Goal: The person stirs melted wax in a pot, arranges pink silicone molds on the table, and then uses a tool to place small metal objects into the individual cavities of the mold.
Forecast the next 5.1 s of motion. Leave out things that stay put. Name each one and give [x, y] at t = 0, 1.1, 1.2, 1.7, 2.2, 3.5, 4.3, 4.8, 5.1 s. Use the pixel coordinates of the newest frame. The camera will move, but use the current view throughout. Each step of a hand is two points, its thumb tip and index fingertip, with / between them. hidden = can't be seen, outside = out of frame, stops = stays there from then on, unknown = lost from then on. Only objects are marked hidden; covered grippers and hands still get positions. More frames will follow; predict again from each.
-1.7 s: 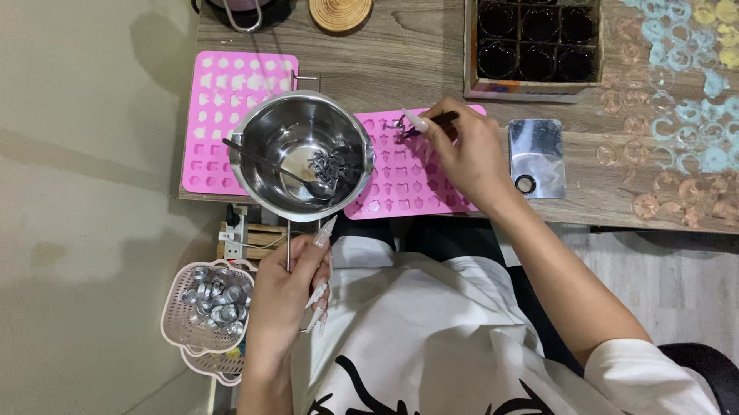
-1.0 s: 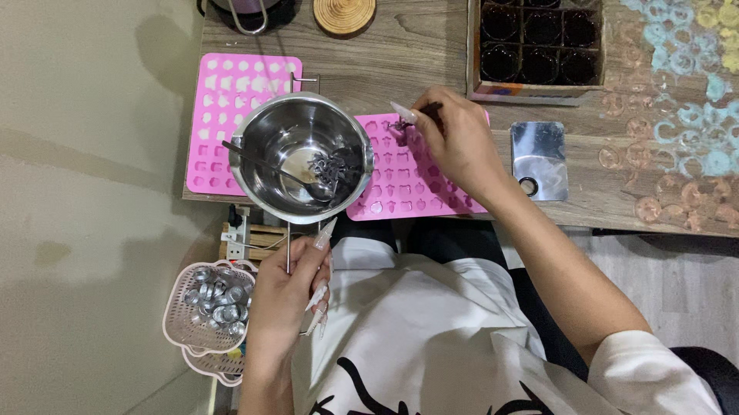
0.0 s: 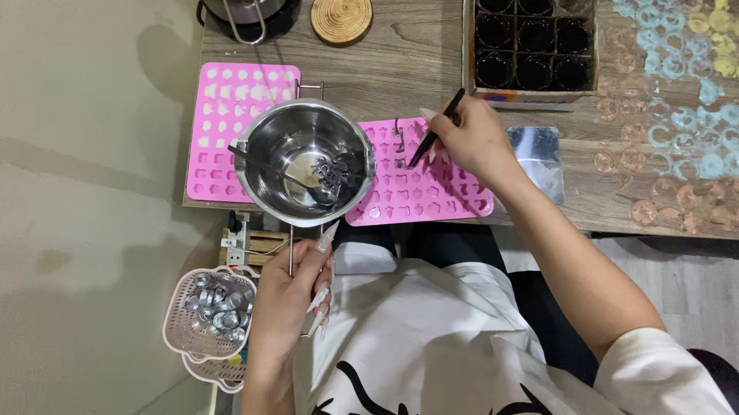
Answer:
stainless steel melting pot: [305, 163] [308, 162] [310, 162] [343, 156] [347, 162] [338, 163] [294, 157] [298, 156] [311, 164]
black tweezers: [436, 128] [446, 131] [462, 119] [401, 135] [383, 126] [429, 105] [442, 158] [446, 160] [444, 139]
small metal wick tab: hidden hidden hidden hidden hidden [371, 139] [395, 177] [398, 177] [392, 182]
left hand: [325, 247]/[332, 268] [324, 243]/[332, 266] [325, 243]/[336, 264] [351, 252]/[360, 269] [355, 255]/[363, 274] [349, 254]/[353, 279] [315, 248]/[324, 265] [316, 249]/[327, 265] [330, 251]/[336, 275]
right hand: [435, 119]/[437, 132] [442, 130]/[446, 126] [456, 116]/[461, 114] [394, 146]/[393, 132] [374, 134]/[379, 126] [426, 99]/[431, 102] [437, 152]/[441, 159] [441, 154]/[447, 159] [436, 143]/[441, 137]

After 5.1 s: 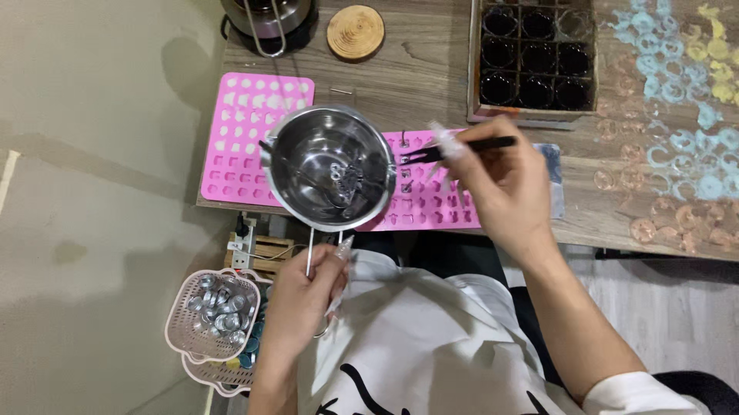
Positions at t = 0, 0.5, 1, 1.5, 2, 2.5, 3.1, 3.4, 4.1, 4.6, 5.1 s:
stainless steel melting pot: [329, 168] [354, 165] [345, 166] [360, 171] [364, 174] [367, 174] [365, 174] [364, 174] [358, 173] [341, 170] [301, 166]
black tweezers: [457, 149] [399, 138] [456, 134] [431, 147] [420, 148] [407, 161] [409, 159] [417, 150] [422, 142] [468, 134] [447, 177]
small metal wick tab: hidden hidden hidden hidden hidden hidden hidden hidden [382, 170] [407, 162] [410, 198]
left hand: [343, 253]/[347, 277] [358, 259]/[364, 277] [350, 255]/[355, 272] [362, 262]/[368, 278] [366, 265]/[370, 286] [368, 267]/[373, 285] [366, 265]/[369, 288] [364, 265]/[370, 286] [360, 263]/[363, 284] [344, 261]/[351, 277] [318, 253]/[326, 275]
right hand: [450, 152]/[454, 147] [396, 134]/[404, 132] [454, 129]/[459, 134] [423, 145]/[430, 147] [416, 154]/[419, 143] [402, 171]/[403, 159] [398, 160]/[407, 157] [408, 147]/[415, 150] [415, 139]/[425, 141] [463, 125]/[469, 134] [438, 173]/[446, 177]

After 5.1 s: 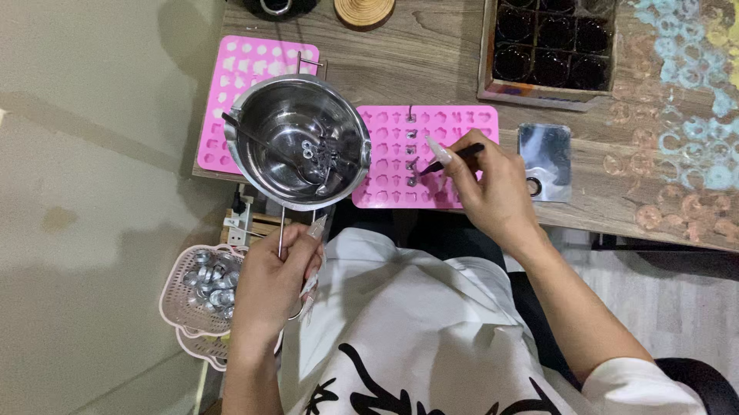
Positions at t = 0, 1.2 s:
stainless steel melting pot: [299, 142] [352, 153]
black tweezers: [451, 159] [383, 107]
left hand: [315, 234]/[323, 256] [351, 251]/[358, 268]
right hand: [442, 154]/[450, 159] [375, 102]/[388, 100]

